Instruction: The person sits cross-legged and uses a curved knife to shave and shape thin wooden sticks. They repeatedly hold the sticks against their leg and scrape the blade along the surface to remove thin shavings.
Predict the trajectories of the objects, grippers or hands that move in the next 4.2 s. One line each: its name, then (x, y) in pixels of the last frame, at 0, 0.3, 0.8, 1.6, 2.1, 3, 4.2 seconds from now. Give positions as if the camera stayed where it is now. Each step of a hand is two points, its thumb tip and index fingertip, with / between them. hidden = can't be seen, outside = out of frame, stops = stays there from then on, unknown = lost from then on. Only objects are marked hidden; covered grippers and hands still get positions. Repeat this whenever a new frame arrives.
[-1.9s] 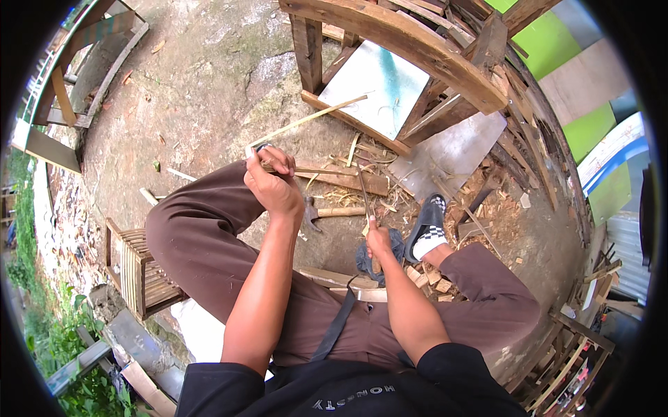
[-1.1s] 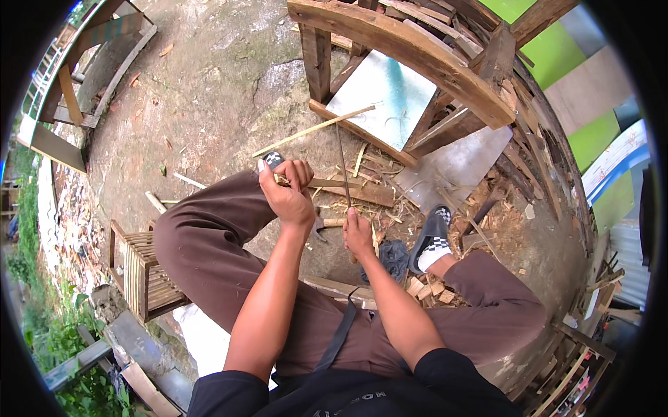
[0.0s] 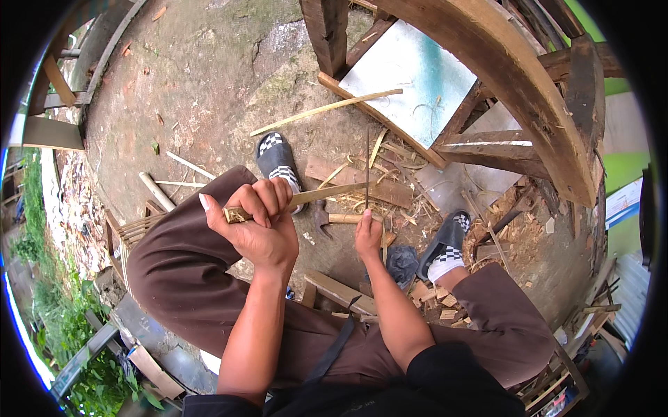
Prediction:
curved knife with wooden handle: (367, 193) (365, 192) (360, 192) (360, 197) (370, 205) (372, 214) (588, 253)
thin flat bamboo stick: (306, 196) (305, 197) (307, 199) (310, 201) (313, 201) (320, 207) (381, 136)
right hand: (366, 209)/(359, 230) (366, 209)/(360, 226) (363, 210)/(359, 223) (364, 216)/(359, 229) (366, 222)/(361, 237) (371, 230)/(365, 245) (578, 249)/(559, 231)

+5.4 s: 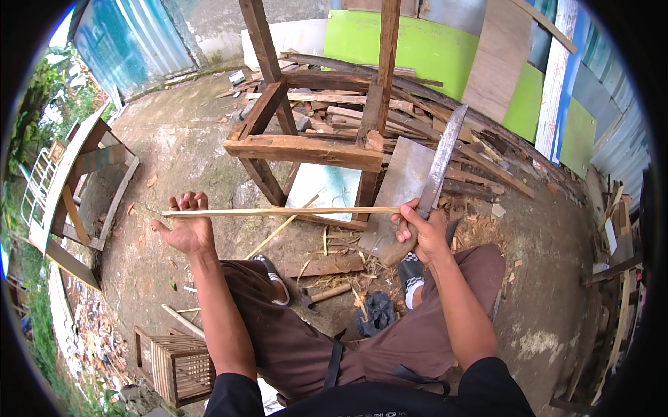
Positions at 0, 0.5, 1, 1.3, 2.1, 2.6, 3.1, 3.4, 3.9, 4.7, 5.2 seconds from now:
curved knife with wooden handle: (434, 182) (419, 200) (426, 194) (436, 193) (378, 190) (385, 248) (394, 257) (390, 260) (396, 261) (431, 235) (449, 226)
thin flat bamboo stick: (284, 212) (291, 167) (310, 147) (331, 144) (374, 156) (436, 217) (444, 217) (441, 221) (422, 261) (365, 328) (424, 237)
left hand: (153, 220)/(174, 202) (350, 212)/(318, 189) (331, 211)/(317, 175) (320, 204)/(326, 179) (343, 216)/(352, 194) (406, 274)/(415, 258) (409, 276)/(409, 286) (403, 283)/(407, 288) (364, 331)/(375, 313) (276, 394)/(287, 380) (376, 305)/(386, 286)
right hand: (405, 205)/(403, 210) (393, 224)/(393, 227) (409, 218)/(393, 222) (419, 211)/(404, 218) (405, 237)/(408, 212) (420, 279)/(421, 261) (423, 286)/(425, 271) (421, 286)/(423, 271) (430, 286)/(433, 271) (451, 264)/(454, 253) (461, 272)/(466, 259)

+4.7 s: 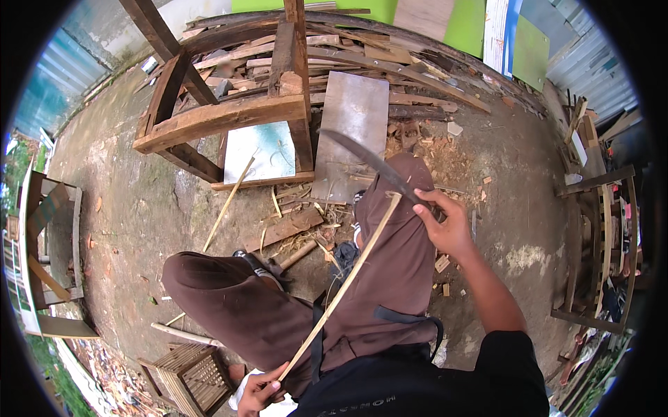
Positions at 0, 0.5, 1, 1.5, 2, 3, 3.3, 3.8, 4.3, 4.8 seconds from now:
curved knife with wooden handle: (388, 174) (408, 162) (383, 194) (395, 177) (376, 210) (433, 147) (399, 177) (355, 227) (343, 243) (385, 158)
thin flat bamboo stick: (343, 289) (381, 179) (408, 192) (401, 200) (386, 223) (375, 250) (393, 205) (404, 183) (386, 182) (374, 207)
left hand: (278, 384)/(284, 365) (345, 269)/(351, 243) (365, 263)/(374, 242) (358, 279)/(366, 256) (334, 309)/(344, 286) (313, 338)/(324, 319) (348, 284)/(357, 271) (372, 246)/(376, 228) (352, 263)/(358, 245) (333, 297)/(342, 280)
right hand: (420, 204)/(420, 190) (434, 213)/(436, 197) (417, 231)/(415, 212) (421, 218)/(420, 201) (417, 229)/(411, 216) (451, 183)/(450, 171) (425, 222)/(425, 207) (394, 256)/(393, 239) (392, 250)/(387, 236) (411, 195)/(412, 180)

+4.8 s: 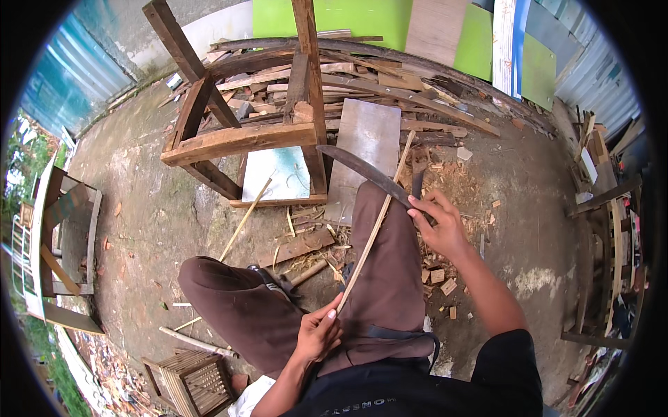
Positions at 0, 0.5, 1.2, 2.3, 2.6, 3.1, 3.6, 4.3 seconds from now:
curved knife with wooden handle: (384, 182) (357, 236) (389, 164) (399, 94) (319, 189) (283, 206) (279, 205) (297, 201)
thin flat bamboo stick: (376, 228) (366, 245) (359, 261) (179, 184) (182, 176) (175, 179) (206, 321) (274, 257)
left hand: (334, 311)/(344, 296) (324, 326)/(334, 311) (318, 338)/(329, 324) (227, 239)/(219, 218) (238, 240)/(229, 222) (233, 248)/(216, 227) (197, 363)/(209, 325) (265, 251)/(269, 258)
right hand: (409, 216)/(409, 203) (396, 248)/(391, 235) (419, 192)/(416, 179) (395, 144)/(386, 139) (326, 221)/(321, 233) (301, 235)/(300, 243) (298, 232)/(298, 243) (313, 226)/(306, 222)

